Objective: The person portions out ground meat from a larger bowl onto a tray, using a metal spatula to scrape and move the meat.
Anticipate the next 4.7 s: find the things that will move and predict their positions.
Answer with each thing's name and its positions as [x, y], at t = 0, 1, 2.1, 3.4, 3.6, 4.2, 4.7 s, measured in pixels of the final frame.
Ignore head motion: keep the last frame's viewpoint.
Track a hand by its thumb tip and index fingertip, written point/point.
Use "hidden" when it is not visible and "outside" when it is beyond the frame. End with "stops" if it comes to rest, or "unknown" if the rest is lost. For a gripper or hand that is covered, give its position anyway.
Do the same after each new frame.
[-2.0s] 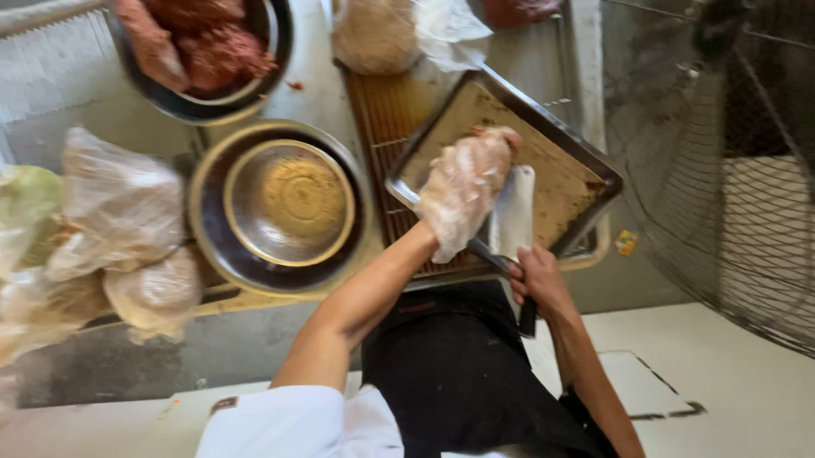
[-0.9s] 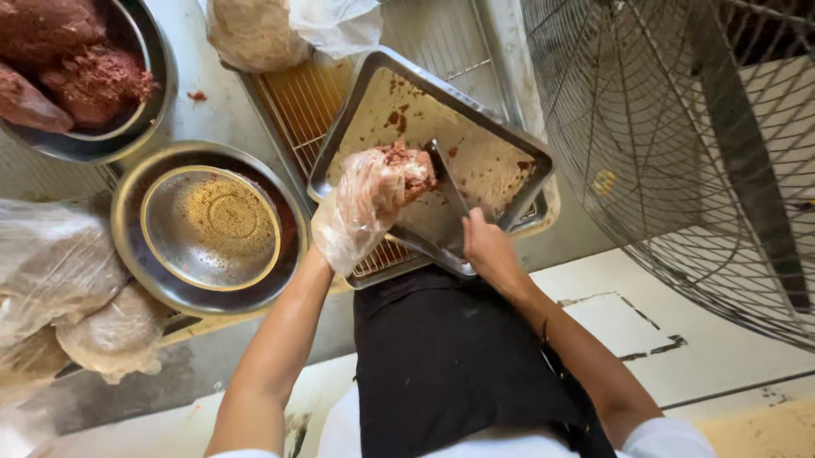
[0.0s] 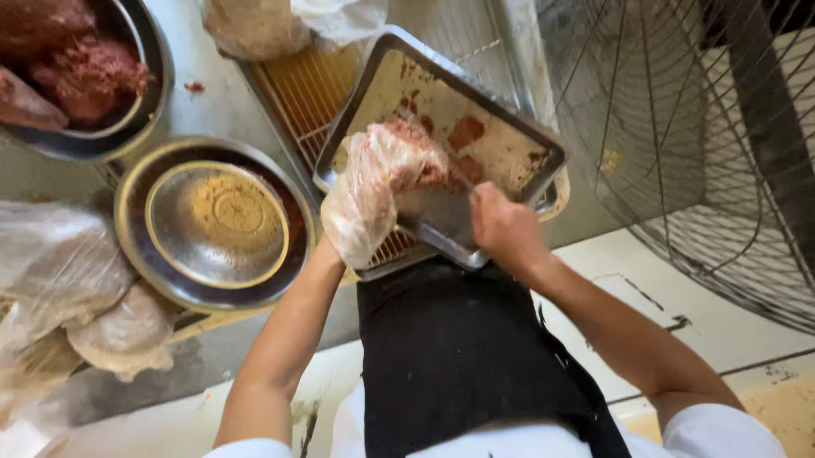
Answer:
metal cleaver: [453, 170] [429, 160] [425, 150] [462, 160] [457, 171] [443, 131] [458, 149]
chunk of ground meat: [414, 155] [405, 172] [403, 162] [424, 161] [419, 166] [432, 170] [413, 177]
left hand: [397, 177]/[412, 159] [386, 196]/[409, 177] [397, 187]/[394, 159] [418, 208]/[399, 160] [419, 204]/[393, 147] [422, 193]/[419, 166] [386, 189]/[387, 155]
right hand: [474, 200]/[482, 200] [455, 189]/[463, 188] [446, 194]/[453, 195] [475, 209]/[482, 210] [477, 214]/[485, 215] [474, 193]/[481, 190] [476, 196]/[483, 198]

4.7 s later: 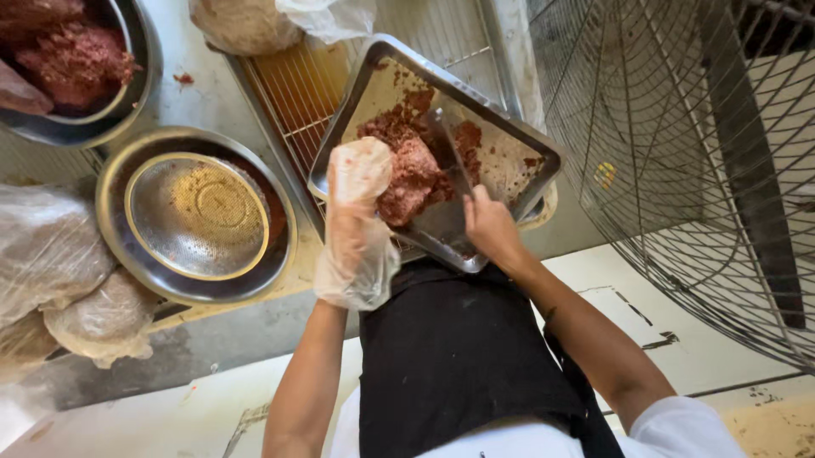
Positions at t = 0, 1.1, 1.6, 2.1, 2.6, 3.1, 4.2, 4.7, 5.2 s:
metal cleaver: [452, 153] [450, 165] [464, 155] [431, 172] [419, 156] [412, 152] [397, 164] [397, 172] [396, 181]
chunk of ground meat: [407, 181] [401, 174] [406, 165] [412, 169] [411, 169] [407, 172] [405, 184] [403, 197] [394, 184]
left hand: [380, 191]/[381, 158] [389, 190]/[386, 169] [405, 200]/[399, 182] [419, 199]/[410, 186] [422, 202]/[410, 192] [417, 192]/[407, 187] [412, 205]/[405, 188] [410, 203]/[400, 183] [403, 203]/[365, 162]
right hand: [468, 199]/[475, 201] [411, 262]/[413, 255] [479, 203]/[485, 197] [455, 210]/[459, 202] [447, 202]/[450, 194] [444, 200]/[446, 180] [448, 203]/[451, 197] [440, 208]/[444, 204] [439, 216]/[444, 211]

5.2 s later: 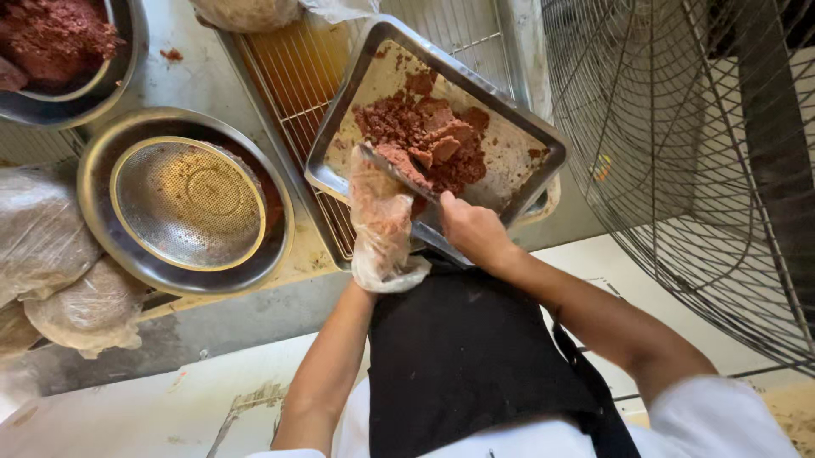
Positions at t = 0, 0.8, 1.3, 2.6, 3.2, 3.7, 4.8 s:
metal cleaver: [399, 173] [399, 153] [398, 163] [442, 138] [432, 154] [433, 141] [410, 165]
chunk of ground meat: [397, 176] [394, 170] [394, 185] [401, 174] [406, 163] [410, 152] [417, 177]
left hand: [406, 196]/[368, 153] [372, 178]/[363, 149] [365, 171]/[378, 158] [418, 194]/[418, 194] [424, 180]/[409, 169] [404, 179]/[392, 170] [424, 199]/[411, 174]
right hand: [441, 209]/[446, 205] [429, 198]/[438, 197] [433, 198]/[438, 191] [463, 201]/[471, 202] [461, 211]/[467, 208] [465, 197]/[475, 201] [461, 204]/[461, 196]

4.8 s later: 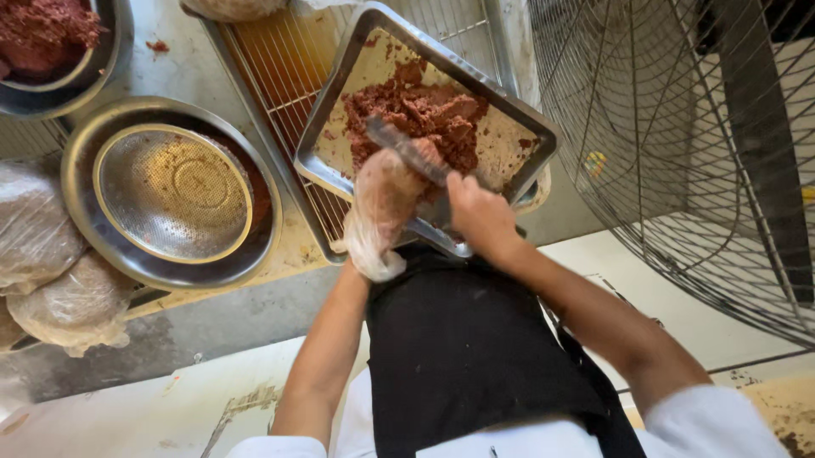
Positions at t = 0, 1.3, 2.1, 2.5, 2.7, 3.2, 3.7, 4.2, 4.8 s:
metal cleaver: [407, 150] [441, 142] [467, 148] [431, 139] [448, 144] [440, 145] [432, 147] [431, 141] [468, 182]
chunk of ground meat: [414, 162] [395, 129] [416, 149] [415, 159] [425, 161] [434, 158] [435, 162] [431, 201] [434, 185]
left hand: [421, 183]/[408, 157] [394, 183]/[366, 141] [417, 184]/[377, 136] [401, 165]/[403, 157] [417, 199]/[410, 166] [425, 200]/[420, 174] [429, 209]/[422, 156] [410, 173]/[404, 166] [433, 191]/[431, 187]
right hand: [459, 190]/[458, 182] [464, 183]/[474, 183] [488, 189]/[497, 195] [470, 183]/[472, 182] [478, 185]/[487, 188] [484, 190]/[493, 192] [487, 180]/[491, 179] [461, 179]/[471, 180] [488, 222]/[491, 223]

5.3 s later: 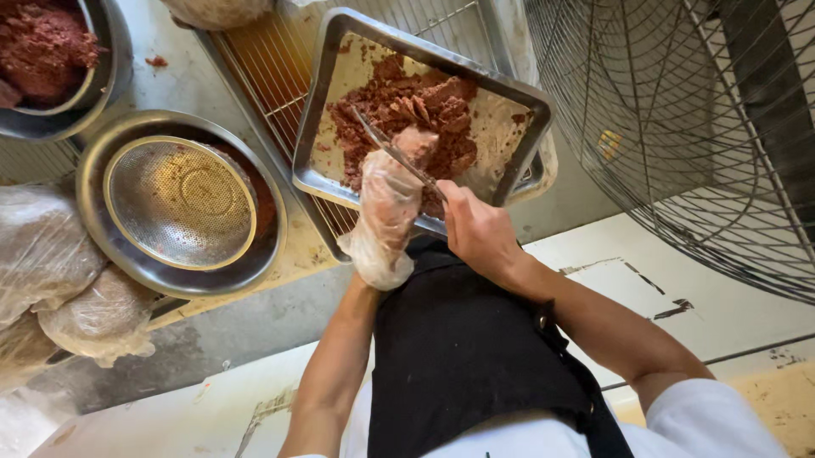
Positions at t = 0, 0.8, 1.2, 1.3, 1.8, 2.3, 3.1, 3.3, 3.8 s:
metal cleaver: [396, 153] [431, 135] [456, 145] [461, 146] [454, 188] [414, 141] [401, 146] [404, 130] [413, 134]
chunk of ground meat: [411, 150] [399, 165] [420, 138] [422, 135] [406, 155] [398, 164] [402, 169] [400, 153] [398, 166]
left hand: [409, 180]/[402, 167] [412, 199]/[409, 179] [426, 167]/[417, 159] [436, 166]/[427, 162] [415, 191]/[410, 164] [406, 193]/[409, 184] [403, 191]/[413, 173] [405, 187]/[409, 164] [396, 183]/[396, 174]
right hand: [447, 208]/[445, 184] [460, 184]/[464, 175] [471, 191]/[476, 183] [476, 193]/[480, 185] [482, 229]/[486, 222] [437, 187]/[442, 178] [435, 191]/[440, 186] [433, 181]/[438, 178] [439, 188]/[447, 183]

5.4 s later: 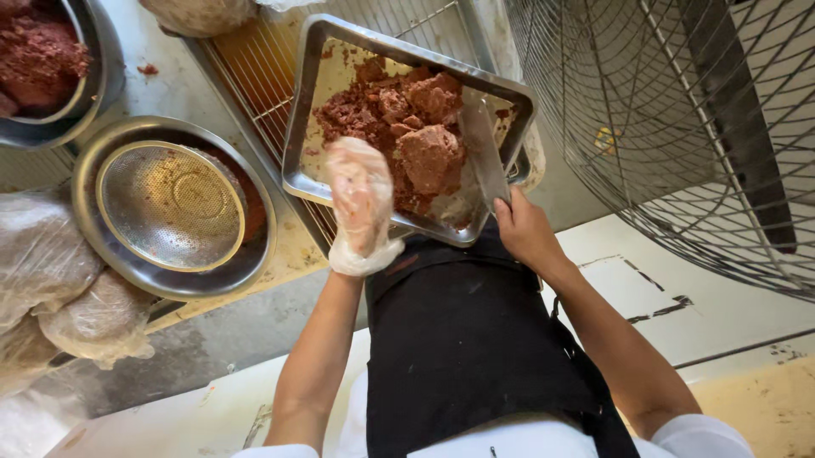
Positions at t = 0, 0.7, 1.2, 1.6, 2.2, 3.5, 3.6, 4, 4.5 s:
metal cleaver: [483, 153] [486, 166] [431, 147] [417, 152] [393, 150] [436, 134] [428, 136] [432, 116] [431, 167]
chunk of ground meat: [429, 158] [437, 157] [405, 172] [402, 181] [402, 184] [405, 148] [404, 155] [426, 157] [429, 170]
left hand: [330, 168]/[327, 154] [411, 170]/[409, 154] [415, 179]/[412, 160] [402, 193]/[394, 158] [401, 200]/[398, 166] [407, 158]/[397, 119] [413, 166]/[403, 133] [427, 170]/[407, 140] [438, 189]/[431, 164]
right hand: [498, 200]/[503, 198] [499, 207]/[502, 203] [458, 191]/[463, 185] [451, 191]/[452, 185] [439, 197]/[442, 191] [457, 185]/[464, 187] [456, 186]/[462, 184] [467, 175]/[469, 163] [474, 201]/[472, 188]

